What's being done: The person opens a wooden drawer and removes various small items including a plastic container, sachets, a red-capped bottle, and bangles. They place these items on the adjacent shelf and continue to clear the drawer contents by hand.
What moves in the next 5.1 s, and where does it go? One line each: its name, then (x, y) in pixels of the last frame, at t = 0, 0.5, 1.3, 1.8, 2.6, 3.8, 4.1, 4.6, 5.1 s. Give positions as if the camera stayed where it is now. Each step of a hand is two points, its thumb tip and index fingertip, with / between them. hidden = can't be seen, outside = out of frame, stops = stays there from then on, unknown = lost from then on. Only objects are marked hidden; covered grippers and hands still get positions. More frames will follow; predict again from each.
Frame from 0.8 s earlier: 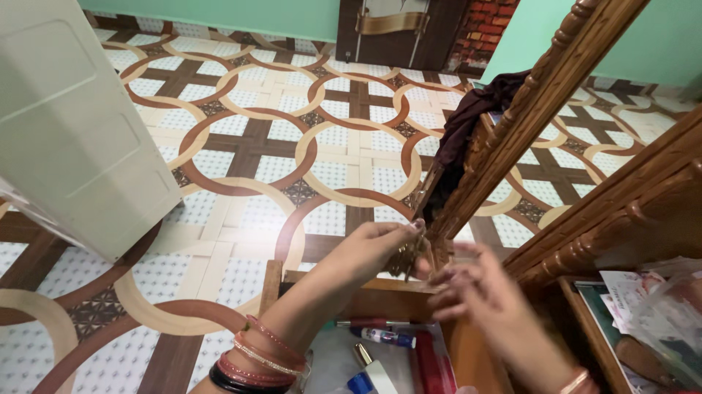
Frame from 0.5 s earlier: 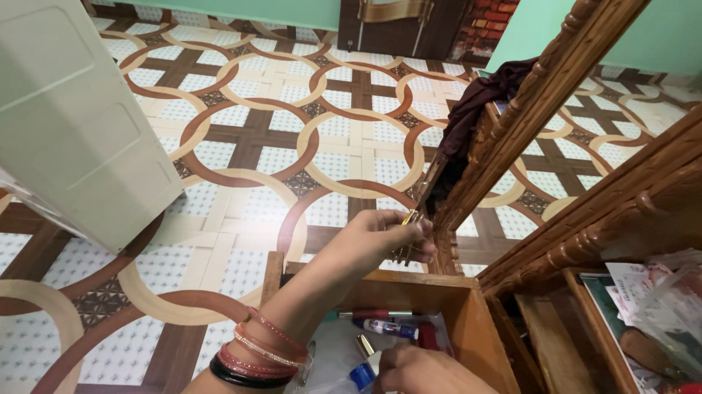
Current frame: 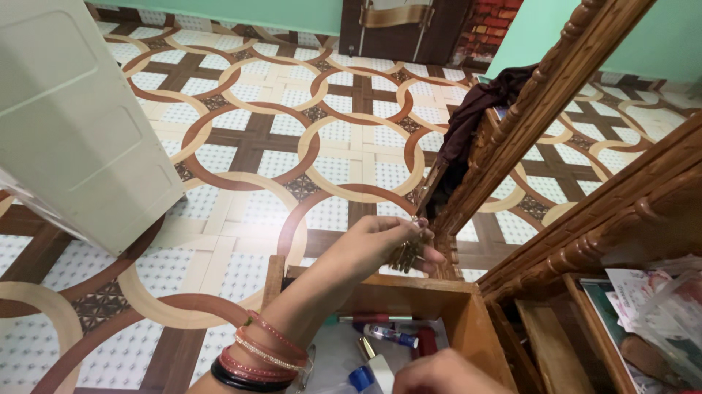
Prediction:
bunch of gold bangles: (406, 250) (426, 255) (467, 275) (571, 295) outside outside stops
red bangle: hidden (465, 302) (469, 281) hidden hidden hidden hidden hidden hidden
crumpled clear and pink plastic bag: hidden (412, 341) (412, 341) (412, 341) (412, 341) (412, 341) (412, 341) (398, 358) (440, 298)
left hand: (417, 222)/(432, 239) (432, 223)/(443, 253) (457, 232)/(473, 277) (402, 228)/(410, 239) (402, 232)/(394, 229) (426, 245)/(416, 229) (423, 237)/(417, 222) (423, 237)/(419, 213) (435, 291)/(426, 262)
right hand: outside (490, 289)/(470, 283) (455, 302)/(438, 277) (552, 307)/(537, 292) outside outside outside outside/(417, 353) (437, 307)/(435, 276)

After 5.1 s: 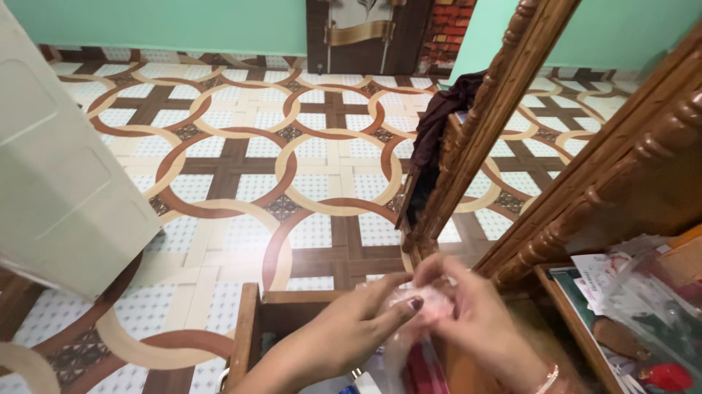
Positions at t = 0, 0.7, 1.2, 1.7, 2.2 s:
crumpled clear and pink plastic bag: (422, 309) (471, 286) (487, 325) (467, 330) hidden
left hand: (412, 304)/(404, 275) (380, 283)/(393, 268) (378, 286)/(385, 268) (379, 282)/(380, 262) (379, 278)/(377, 258)
right hand: (419, 319)/(414, 288) (483, 297)/(479, 279) (484, 335)/(483, 329) (458, 352)/(453, 338) (486, 367)/(491, 345)

